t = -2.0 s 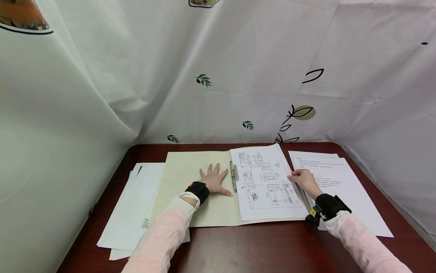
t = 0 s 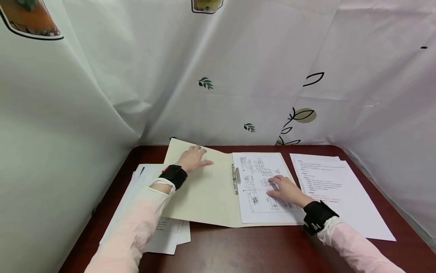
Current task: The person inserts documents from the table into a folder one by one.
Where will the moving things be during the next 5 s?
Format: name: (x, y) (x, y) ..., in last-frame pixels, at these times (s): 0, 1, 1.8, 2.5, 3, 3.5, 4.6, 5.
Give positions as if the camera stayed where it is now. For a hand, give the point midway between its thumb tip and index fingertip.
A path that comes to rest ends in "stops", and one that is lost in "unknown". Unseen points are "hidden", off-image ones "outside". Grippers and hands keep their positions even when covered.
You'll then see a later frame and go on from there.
sheet with L-shaped technical drawing: (140, 199) (147, 205) (142, 201) (137, 143) (167, 125) (211, 141) (236, 163) (240, 165)
left hand: (210, 158) (138, 187) (122, 182) (112, 130) (135, 112) (180, 130) (210, 147) (214, 149)
right hand: (271, 189) (271, 189) (271, 189) (271, 188) (270, 188) (270, 187) (272, 162) (265, 164)

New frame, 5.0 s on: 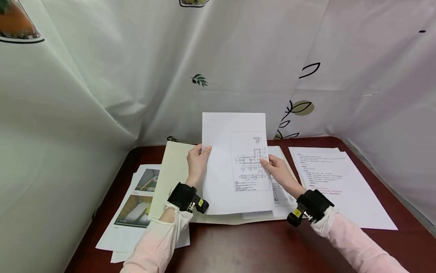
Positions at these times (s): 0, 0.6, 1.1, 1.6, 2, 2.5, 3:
sheet with L-shaped technical drawing: (236, 162) (257, 165) (272, 173) (272, 176) (272, 178) (267, 181) (267, 182)
left hand: (210, 147) (217, 152) (230, 175) (232, 183) (233, 186) unknown
right hand: (263, 160) (281, 159) (295, 168) (295, 171) (297, 170) (291, 171) (296, 180)

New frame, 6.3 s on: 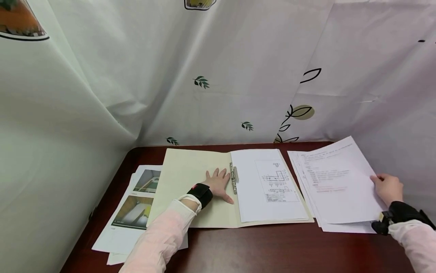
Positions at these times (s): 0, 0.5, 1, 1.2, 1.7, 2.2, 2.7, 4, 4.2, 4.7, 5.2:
sheet with black and red text: hidden (332, 167) (296, 174) (285, 179) (271, 182) (268, 183) (267, 183) stops

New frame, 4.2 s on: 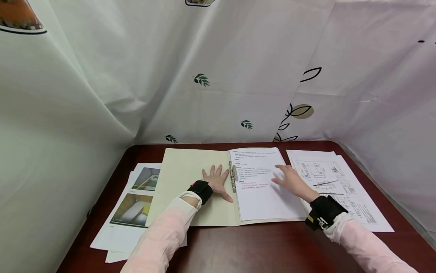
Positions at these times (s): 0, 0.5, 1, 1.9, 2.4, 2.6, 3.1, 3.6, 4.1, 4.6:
sheet with two bed photos: (134, 202) (134, 202) (134, 202) (141, 205) (136, 201) (132, 194) (132, 158) (142, 135) (181, 126) (217, 141)
right hand: (277, 174) (270, 187) (269, 187) (269, 187) (269, 188) (269, 187) (270, 186) (270, 180) (260, 171) (251, 159)

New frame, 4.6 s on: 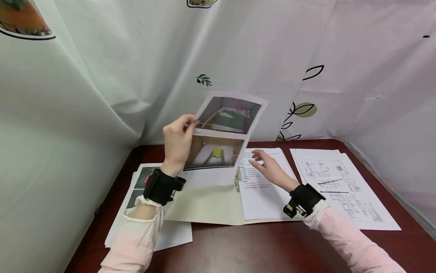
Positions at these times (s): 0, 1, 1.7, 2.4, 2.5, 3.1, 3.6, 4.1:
sheet with two bed photos: (219, 140) (245, 149) (272, 163) (274, 172) (273, 174) (268, 180) stops
left hand: (197, 120) (210, 135) (229, 165) (234, 183) (234, 184) unknown
right hand: (254, 158) (272, 155) (299, 164) (300, 174) (298, 174) (292, 174) stops

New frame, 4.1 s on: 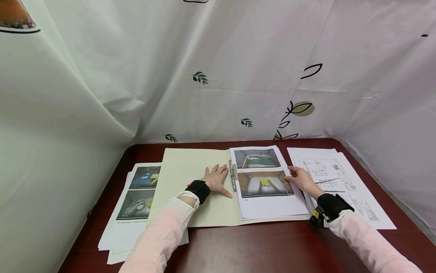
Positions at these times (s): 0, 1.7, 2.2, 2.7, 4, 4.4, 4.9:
drawing sheet with two bold lines: (339, 187) (337, 188) (337, 188) (341, 188) (299, 166) (281, 171) (269, 176)
right hand: (291, 174) (367, 187) (370, 189) (378, 184) (335, 165) (313, 167) (298, 171)

